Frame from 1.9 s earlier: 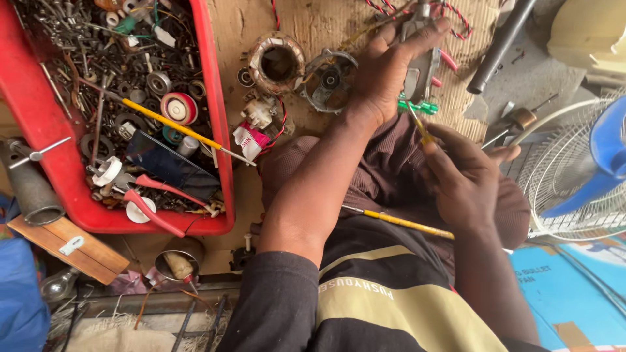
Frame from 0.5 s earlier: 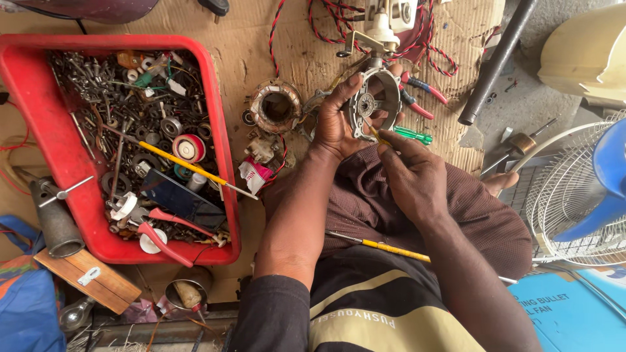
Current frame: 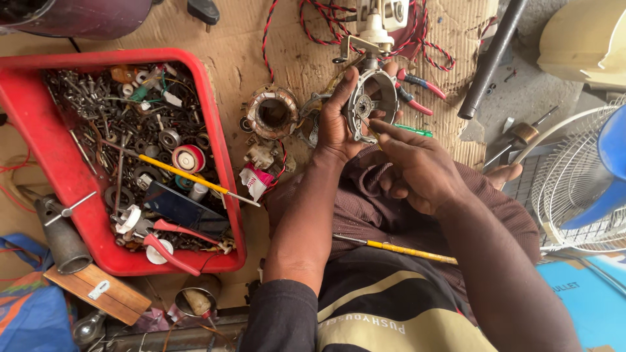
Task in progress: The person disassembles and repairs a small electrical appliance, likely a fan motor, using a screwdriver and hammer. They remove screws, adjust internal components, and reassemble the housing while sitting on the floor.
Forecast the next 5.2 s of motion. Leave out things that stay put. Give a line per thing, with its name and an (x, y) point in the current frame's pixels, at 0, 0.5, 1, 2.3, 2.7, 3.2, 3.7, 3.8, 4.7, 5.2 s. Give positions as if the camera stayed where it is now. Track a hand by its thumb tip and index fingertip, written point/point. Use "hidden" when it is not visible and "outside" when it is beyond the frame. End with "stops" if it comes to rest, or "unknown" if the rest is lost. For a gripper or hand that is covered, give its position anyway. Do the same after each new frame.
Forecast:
round metal motor housing on white fan neck: (372, 105) (369, 102) (367, 103) (362, 104) (365, 99) (353, 101) (355, 95) stops
short yellow screwdriver: (375, 129) hidden hidden hidden hidden (374, 124) (373, 114) (373, 113) (381, 102) (372, 105)
star-slotted metal retainer washer: (363, 106) (359, 102) (357, 106) (354, 103) (354, 99) (346, 100) (348, 93) stops
left hand: (347, 71)/(381, 62) (340, 69)/(376, 61) (340, 68)/(373, 57) (333, 81)/(367, 73) (338, 83)/(362, 75) (314, 67)/(365, 58) (306, 73)/(357, 57) (311, 74)/(357, 57) (337, 73)/(356, 59) (336, 78)/(347, 72)
right hand: (386, 140)/(372, 125) (365, 144)/(360, 122) (372, 143)/(370, 121) (357, 127)/(353, 115) (349, 130)/(354, 108) (373, 137)/(374, 126) (380, 129)/(381, 116) (379, 127)/(379, 113) (374, 97)/(369, 91) (355, 118)/(360, 93)

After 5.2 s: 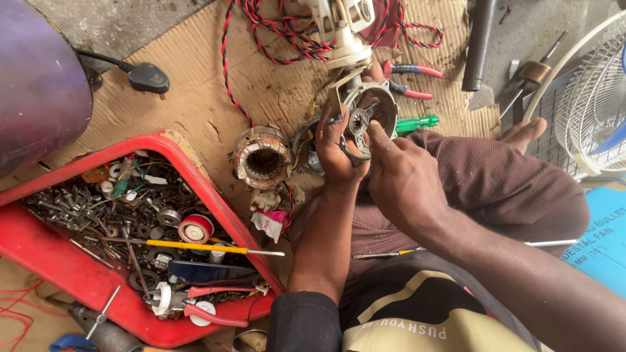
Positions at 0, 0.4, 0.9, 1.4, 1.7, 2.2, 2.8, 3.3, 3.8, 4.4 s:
short yellow screwdriver: (391, 137) (384, 141) (377, 147) (367, 145) (376, 138) (400, 129) (390, 137) hidden hidden (382, 131)
left hand: (339, 112)/(348, 100) (335, 113)/(348, 91) (340, 114)/(350, 88) (343, 112)/(352, 80) (344, 116)/(350, 78) (343, 119)/(348, 78) (344, 117)/(350, 81) (349, 110)/(351, 86) (347, 106)/(351, 81) (352, 115)/(354, 83)
right hand: (376, 155)/(372, 127) (373, 162)/(374, 129) (378, 155)/(396, 113) (367, 157)/(374, 136) (381, 148)/(375, 133) (403, 148)/(404, 126) (388, 146)/(382, 125) (377, 152)/(374, 124) (371, 153)/(370, 122) (377, 146)/(388, 115)

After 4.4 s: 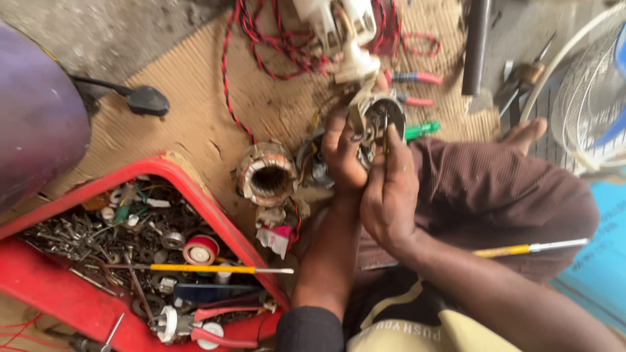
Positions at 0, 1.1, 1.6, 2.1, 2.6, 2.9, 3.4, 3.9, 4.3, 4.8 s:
short yellow screwdriver: (385, 139) (410, 113) (453, 95) (475, 97) (511, 101) (501, 104) (386, 146) (394, 139) (440, 133) (538, 35)
star-slotted metal retainer washer: hidden (392, 123) (420, 104) (430, 109) (440, 113) stops
dark metal bearing cap ring: hidden (391, 123) (419, 103) (418, 106) stops
left hand: (354, 125)/(354, 93) (345, 117)/(354, 97) (342, 118)/(352, 96) (342, 125)/(358, 95) (339, 126)/(354, 89) (338, 119)/(351, 100) (340, 119)/(355, 98) (345, 119)/(358, 100) (346, 119)/(357, 96) (333, 148)/(346, 123)
right hand: (381, 154)/(390, 123) (394, 120)/(417, 107) (420, 110)/(424, 103) (450, 108)/(453, 99) (491, 76)/(474, 92) (455, 98)/(449, 85) (370, 146)/(367, 124) (371, 144)/(371, 132) (406, 127)/(409, 114) outside

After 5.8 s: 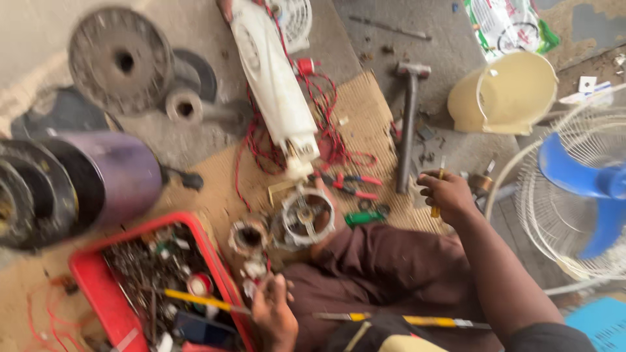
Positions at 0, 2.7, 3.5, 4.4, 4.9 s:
round metal motor housing on white fan neck: (307, 215) (307, 215) (307, 215) (307, 215) (299, 250)
short yellow screwdriver: (438, 194) (377, 230) (383, 258) stops
small pink and white packet: (258, 289) hidden (293, 299) (453, 194) (453, 194)
right hand: (423, 176)/(419, 176) (381, 226)/(376, 214) outside/(307, 345) (381, 323)/(361, 315) (358, 285)/(358, 268)

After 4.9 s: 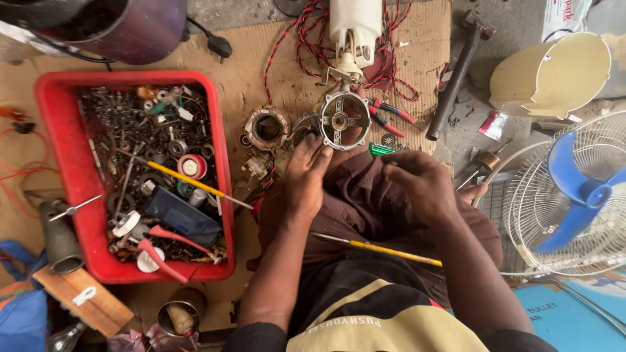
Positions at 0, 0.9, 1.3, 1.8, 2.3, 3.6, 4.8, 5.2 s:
round metal motor housing on white fan neck: (344, 120) (333, 113) (335, 113) (343, 113) (352, 120) stops
metal-handled hammer: (455, 78) (455, 78) (455, 78) (455, 78) (455, 78) (455, 78) (467, 69) (569, 41)
dark metal bearing cap ring: (388, 140) (388, 140) (388, 140) (388, 140) (388, 140) (405, 187) outside outside
left hand: (327, 150)/(315, 133) (331, 144)/(333, 125) (331, 141)/(335, 122) (329, 142)/(337, 126) (318, 152)/(325, 137) (401, 192)/(400, 185) outside outside
right hand: (392, 170)/(393, 158) (349, 129)/(350, 119) (350, 128)/(352, 117) (420, 154)/(420, 147) (413, 163)/(415, 155) (425, 183)/(410, 176) (454, 88)/(457, 76) (536, 82)/(530, 66)

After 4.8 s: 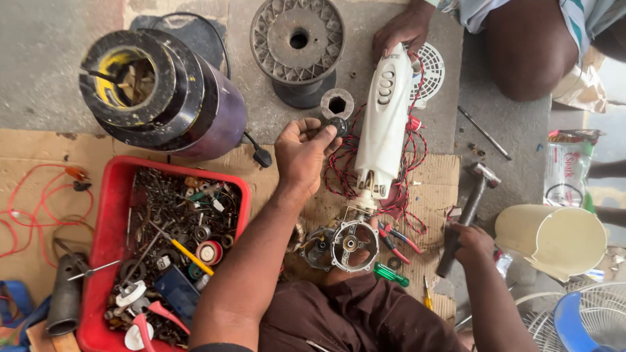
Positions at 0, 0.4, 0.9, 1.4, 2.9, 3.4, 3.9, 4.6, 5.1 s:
metal-handled hammer: (466, 217) (542, 227) (399, 197) (383, 190) (386, 191) (378, 190) (382, 188) (389, 182) (383, 179)
dark metal bearing cap ring: (336, 127) (342, 123) (349, 128) (349, 128) (344, 121) (339, 119) (339, 117) (343, 108) (343, 108)
left hand: (330, 129)/(322, 123) (334, 123)/(323, 118) (336, 128)/(316, 120) (334, 128)/(314, 123) (334, 123)/(332, 126) (330, 120)/(329, 123) (327, 114)/(330, 116) stops
right hand: (453, 231)/(457, 220) (517, 255)/(512, 239) (382, 188)/(396, 153) (362, 183)/(374, 148) (358, 178)/(374, 144) (353, 179)/(367, 143) (356, 175)/(370, 143) (362, 173)/(376, 139) (356, 171)/(371, 136)

